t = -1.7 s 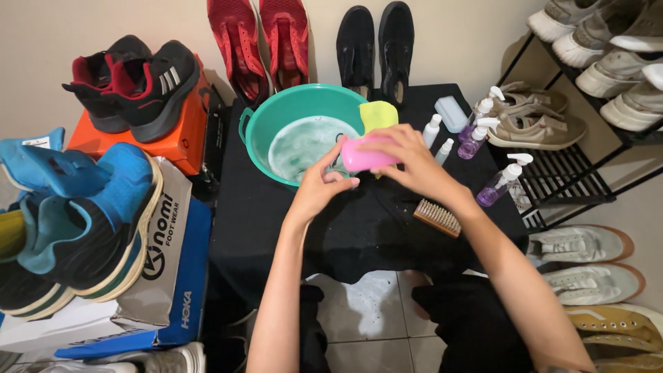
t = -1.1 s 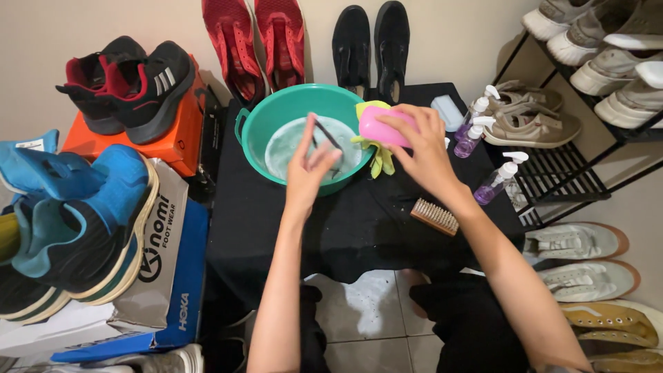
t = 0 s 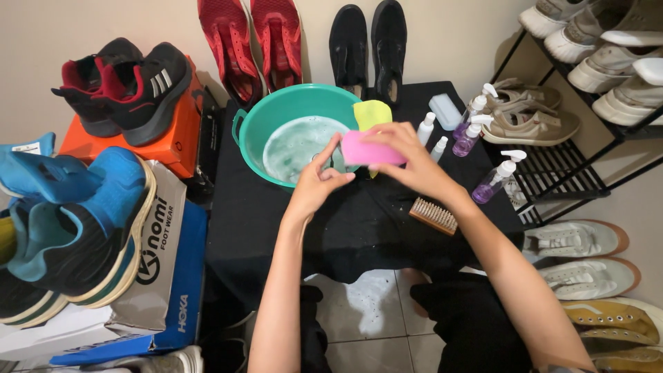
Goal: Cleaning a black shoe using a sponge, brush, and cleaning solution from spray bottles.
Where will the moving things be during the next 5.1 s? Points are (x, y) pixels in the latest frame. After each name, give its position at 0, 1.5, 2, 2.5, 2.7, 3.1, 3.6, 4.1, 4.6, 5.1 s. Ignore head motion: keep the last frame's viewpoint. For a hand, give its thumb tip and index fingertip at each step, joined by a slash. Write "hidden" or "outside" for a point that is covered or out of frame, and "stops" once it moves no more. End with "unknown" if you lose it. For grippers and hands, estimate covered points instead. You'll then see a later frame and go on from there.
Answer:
pink scrub brush: (372, 149) (381, 134) (380, 134) (379, 136) (380, 135) (381, 137) (380, 136) (368, 144) (379, 130) (379, 132)
black shoelace: (333, 160) (329, 164) (317, 166) (320, 169) (321, 171) (325, 169) (333, 154) (339, 159) (328, 149) (323, 161)
left hand: (355, 177)/(338, 134) (334, 164)/(334, 158) (310, 168)/(319, 167) (312, 173)/(329, 151) (316, 169)/(308, 154) (319, 163)/(314, 150) (341, 170)/(328, 134) (351, 178)/(335, 135) (346, 166)/(322, 127) (330, 157)/(324, 138)
right hand: (371, 167)/(362, 140) (381, 151)/(372, 125) (380, 151)/(370, 125) (380, 153)/(370, 126) (380, 153)/(371, 126) (379, 153)/(370, 127) (376, 154)/(371, 125) (368, 161)/(360, 136) (377, 148)/(370, 121) (380, 150)/(371, 123)

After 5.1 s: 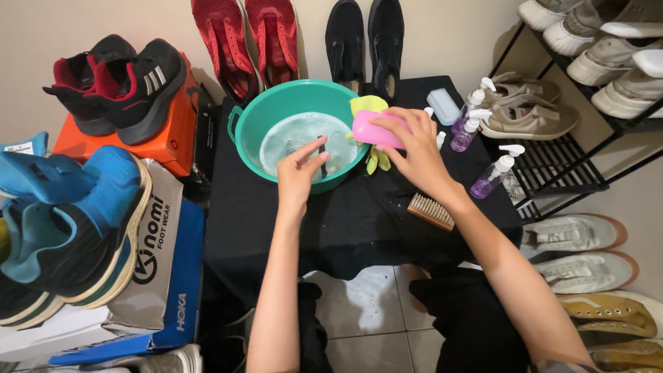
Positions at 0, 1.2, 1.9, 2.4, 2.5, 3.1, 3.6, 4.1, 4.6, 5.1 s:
pink scrub brush: (379, 130) (366, 146) (380, 128) (381, 129) (379, 131) (373, 135) (367, 142) (388, 127) (387, 129) (385, 131)
black shoelace: (322, 159) (334, 159) (314, 138) (330, 149) (333, 151) (337, 154) (344, 160) (327, 145) (295, 148) (330, 148)
left hand: (329, 154)/(323, 135) (348, 180)/(330, 137) (322, 140)/(314, 122) (339, 164)/(327, 127) (343, 167)/(328, 129) (351, 172)/(332, 129) (352, 179)/(334, 136) (349, 160)/(316, 117) (306, 147)/(303, 132) (341, 169)/(330, 125)
right hand: (379, 147)/(371, 119) (365, 164)/(356, 137) (376, 143)/(373, 115) (377, 146)/(372, 116) (374, 148)/(371, 119) (373, 152)/(363, 127) (367, 159)/(357, 133) (385, 144)/(378, 117) stops

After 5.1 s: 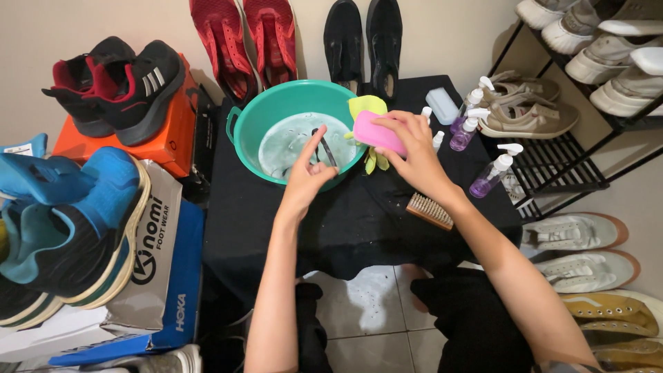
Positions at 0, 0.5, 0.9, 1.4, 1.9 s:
pink scrub brush: (380, 133) (362, 151) (360, 149) (362, 153) (376, 137)
black shoelace: (326, 150) (332, 164) (335, 166) (325, 139) (342, 154)
left hand: (338, 171)/(325, 127) (347, 180)/(333, 126) (345, 178)/(329, 127) (351, 176)/(332, 118) (352, 178)/(335, 126)
right hand: (377, 148)/(372, 120) (362, 169)/(354, 144) (361, 167)/(351, 141) (363, 171)/(352, 145) (375, 155)/(366, 129)

